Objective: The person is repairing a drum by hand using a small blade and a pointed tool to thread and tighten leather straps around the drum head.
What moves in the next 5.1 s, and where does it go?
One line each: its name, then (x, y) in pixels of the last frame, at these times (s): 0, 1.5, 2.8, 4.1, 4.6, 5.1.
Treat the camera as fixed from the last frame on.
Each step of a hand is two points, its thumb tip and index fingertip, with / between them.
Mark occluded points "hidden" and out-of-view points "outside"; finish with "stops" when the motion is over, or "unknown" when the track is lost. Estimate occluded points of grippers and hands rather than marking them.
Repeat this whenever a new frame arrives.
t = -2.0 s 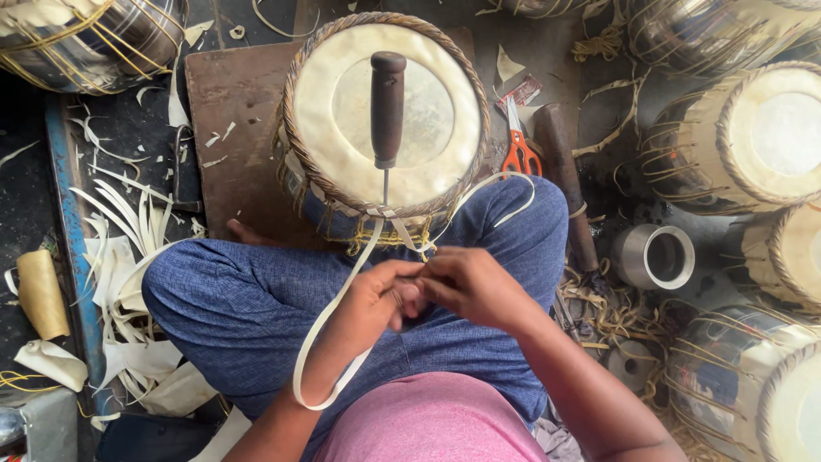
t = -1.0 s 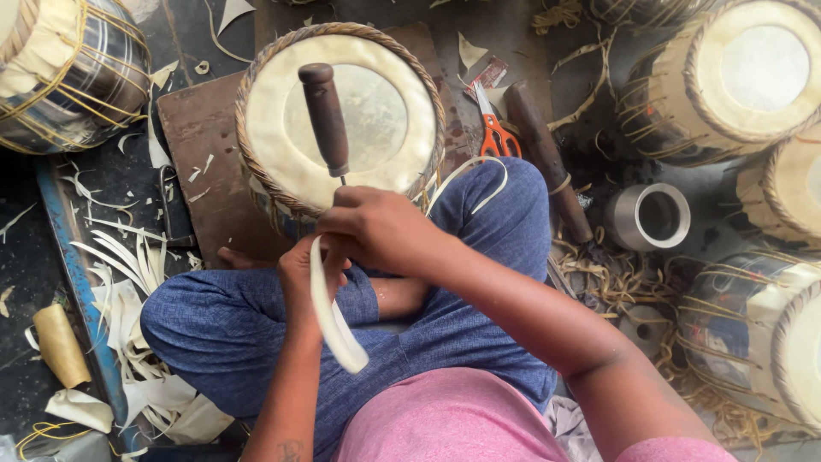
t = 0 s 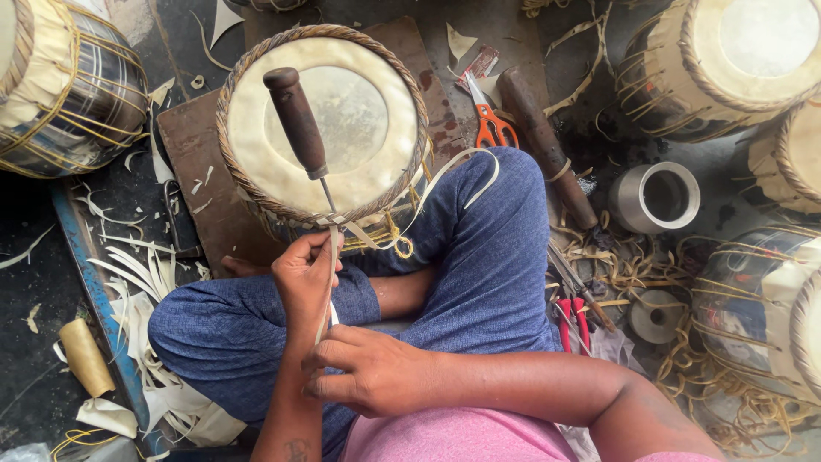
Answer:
awl with dark wooden handle: (301, 135) (329, 122) (397, 258) (397, 251) (397, 251) (432, 269)
white leather strap: (327, 314) (363, 271) (345, 287) (347, 90) (356, 96) (356, 96)
left hand: (338, 235)/(339, 233) (348, 214)/(344, 191) (345, 230)/(332, 210) (352, 230)/(342, 218) (362, 235)/(354, 224) (354, 240)/(344, 223)
right hand: (335, 400)/(311, 393) (307, 115)/(316, 81) (404, 248)/(407, 237) (363, 218)/(363, 198) (428, 170)/(427, 172) (442, 283)/(431, 264)

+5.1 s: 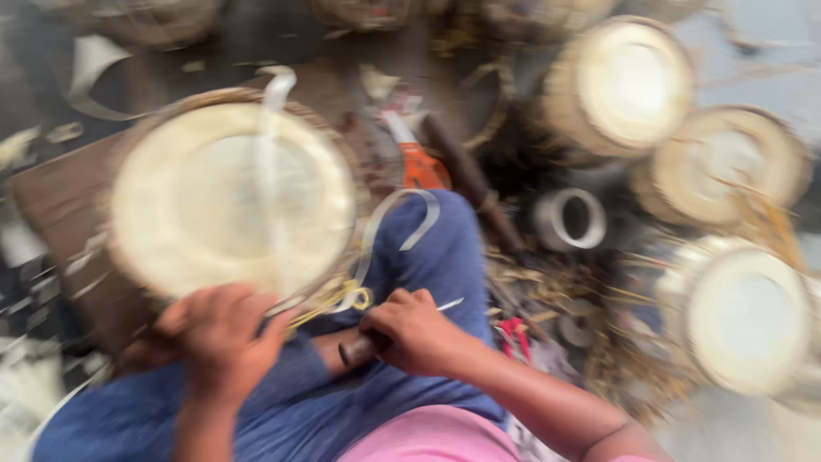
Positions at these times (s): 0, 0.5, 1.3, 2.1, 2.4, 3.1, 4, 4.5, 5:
awl with dark wooden handle: (378, 340) (586, 197) (340, 184) hidden hidden (223, 259) (219, 267) stops
tabla drum with braided rim: (233, 205) (219, 194) (236, 214) (221, 203) (227, 200) (236, 216) (244, 212) stops
white leather strap: (398, 196) (398, 196) (398, 196) (398, 196) (398, 196) (398, 196) (377, 315) (372, 340) outside
left hand: (286, 315)/(272, 303) (277, 299)/(258, 299) (263, 295)/(247, 291) (232, 292)/(224, 281) (234, 292)/(226, 289) (237, 296)/(233, 288) (291, 354)/(300, 350) (254, 377)/(282, 350) (362, 381)/(369, 371)
right hand: (389, 336)/(375, 319) (567, 205)/(594, 190) (424, 167)/(401, 181) (196, 221)/(200, 229) (128, 190)/(157, 221) (227, 216)/(225, 218) (330, 419)/(316, 411) (459, 306)/(460, 301) (361, 388)/(351, 380)

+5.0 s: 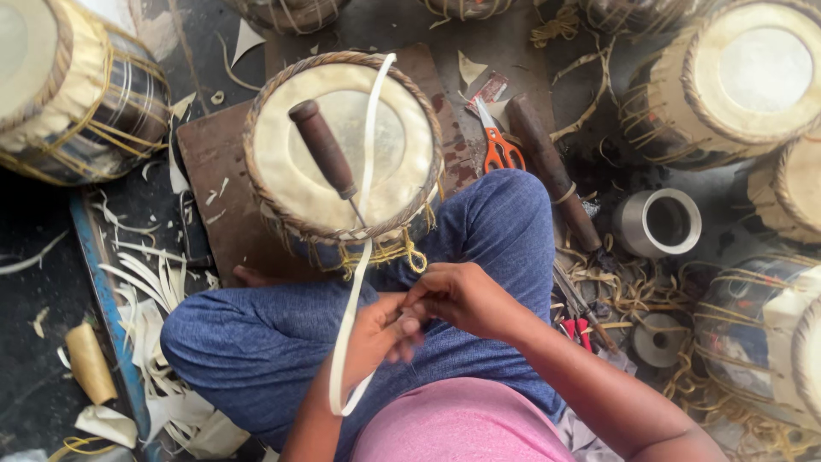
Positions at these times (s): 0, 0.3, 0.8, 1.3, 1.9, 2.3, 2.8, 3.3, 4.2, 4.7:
awl with dark wooden handle: (328, 157) (328, 157) (325, 151) hidden hidden hidden (326, 161) (347, 168) (435, 259) (422, 279)
white leather strap: (337, 385) (361, 386) (365, 364) (381, 339) (382, 331) (375, 335) (379, 333) (388, 330) (390, 311) (388, 308)
left hand: (415, 318)/(423, 314) (404, 293)/(405, 290) (359, 264)/(361, 256) (353, 258)/(350, 256) (353, 257)/(351, 253) (359, 254)/(358, 251) (363, 252)/(364, 248) (364, 251)/(375, 225) (372, 247)/(360, 222) (374, 242)/(363, 227)
right hand: (415, 316)/(408, 307) (414, 282)/(413, 263) (290, 158)/(284, 97) (282, 154)/(269, 110) (283, 151)/(271, 105) (279, 154)/(268, 109) (292, 139)/(279, 107) (321, 135)/(323, 94) (437, 282)/(420, 254) (379, 232)/(379, 217)

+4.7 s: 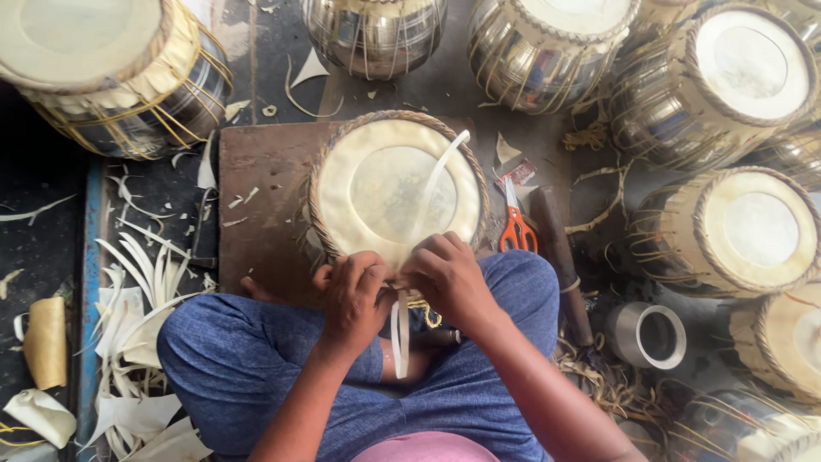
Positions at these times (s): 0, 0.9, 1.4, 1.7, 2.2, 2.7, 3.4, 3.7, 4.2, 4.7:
awl with dark wooden handle: (443, 338) (443, 338) (443, 338) (443, 338) (443, 339) (592, 299) (736, 325) (705, 313) (559, 237) (508, 272)
tabla drum with braided rim: (399, 199) (398, 205) (393, 197) (394, 197) (400, 199) (381, 188) (386, 202) (389, 193) (383, 187) (383, 187)
white leather strap: (402, 359) (405, 317) (444, 196) (512, 242) (441, 183) stops
left hand: (396, 289)/(392, 274) (398, 298)/(399, 283) (399, 291)/(398, 276) (403, 293)/(397, 283) (213, 252)/(212, 254) (390, 288)/(380, 263) (399, 263)/(393, 254) (416, 294)/(402, 278) (408, 285)/(403, 279) (409, 283)/(405, 278)
right hand: (406, 282)/(410, 269) (459, 230)/(450, 226) (437, 278)/(434, 255) (412, 268)/(416, 264) (459, 320)/(458, 312) (583, 326)/(597, 296) (731, 317)/(744, 314) (731, 294)/(726, 284) (575, 212)/(576, 195) (481, 254)/(513, 231)

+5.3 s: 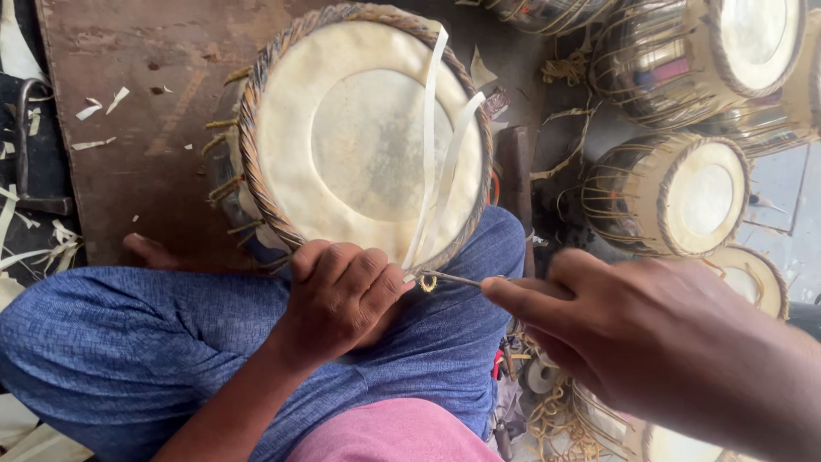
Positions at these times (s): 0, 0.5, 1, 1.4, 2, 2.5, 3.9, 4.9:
awl with dark wooden handle: (532, 293) (533, 324) (534, 336) (529, 326) (512, 339) (476, 349) (475, 395) (475, 395)
tabla drum with braided rim: (366, 144) (356, 143) (363, 152) (370, 149) (375, 154) (390, 166) (428, 227) (428, 227)
white leather strap: (428, 135) (428, 135) (428, 135) (428, 135) (428, 135) (428, 135) (451, 289) (432, 239)
left hand: (403, 282)/(400, 273) (404, 281)/(400, 271) (409, 280)/(394, 272) (409, 279)/(394, 270) (408, 279)/(396, 271) (406, 281)/(394, 272) (400, 232)/(398, 229) (499, 345)/(498, 316)
right hand: (545, 341)/(495, 287) (539, 369)/(493, 310) (524, 354)/(492, 295) (511, 346)/(486, 298) (491, 352)/(480, 295) (456, 356)/(454, 303) (487, 337)/(464, 330) (478, 330)/(464, 327)

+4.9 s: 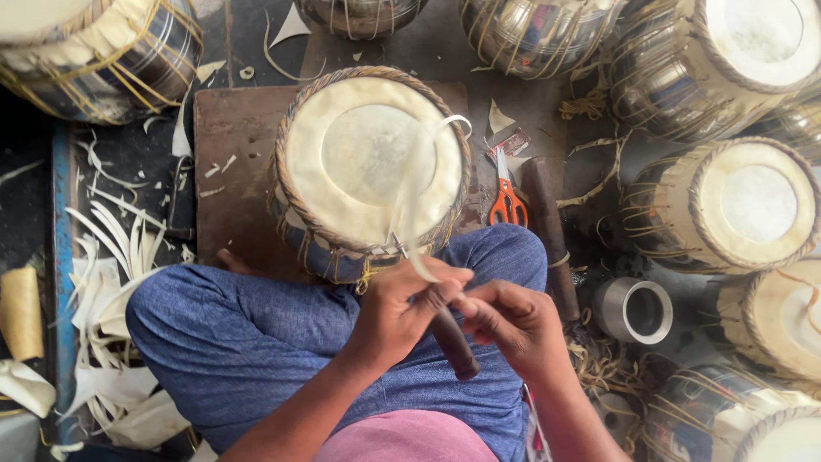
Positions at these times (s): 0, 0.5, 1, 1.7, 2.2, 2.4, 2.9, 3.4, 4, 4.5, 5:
awl with dark wooden handle: (445, 331) (445, 331) (445, 331) (430, 315) (424, 319) (419, 320) (417, 319) (464, 357) (398, 317) stops
white leather strap: (413, 218) (428, 173) (469, 165) (393, 116) (394, 118) (401, 117) (414, 122) (417, 145) (422, 144) (401, 207) (474, 343)
left hand: (462, 292)/(467, 276) (451, 280)/(444, 287) (441, 282)/(428, 286) (382, 233)/(366, 239) (382, 243)/(369, 248) (382, 241)/(369, 249) (391, 244)/(377, 251) (388, 253)/(384, 249) (378, 265)/(380, 255) (374, 265)/(375, 248) (373, 272)/(374, 245)
right hand: (466, 305)/(458, 307) (470, 297)/(467, 294) (455, 287)/(465, 291) (416, 327)/(414, 291) (410, 333)/(408, 298) (405, 331)/(407, 295) (404, 332)/(404, 294) (480, 374)/(465, 348) (414, 274)/(417, 278) (515, 325)/(506, 335) (575, 415)/(575, 416)

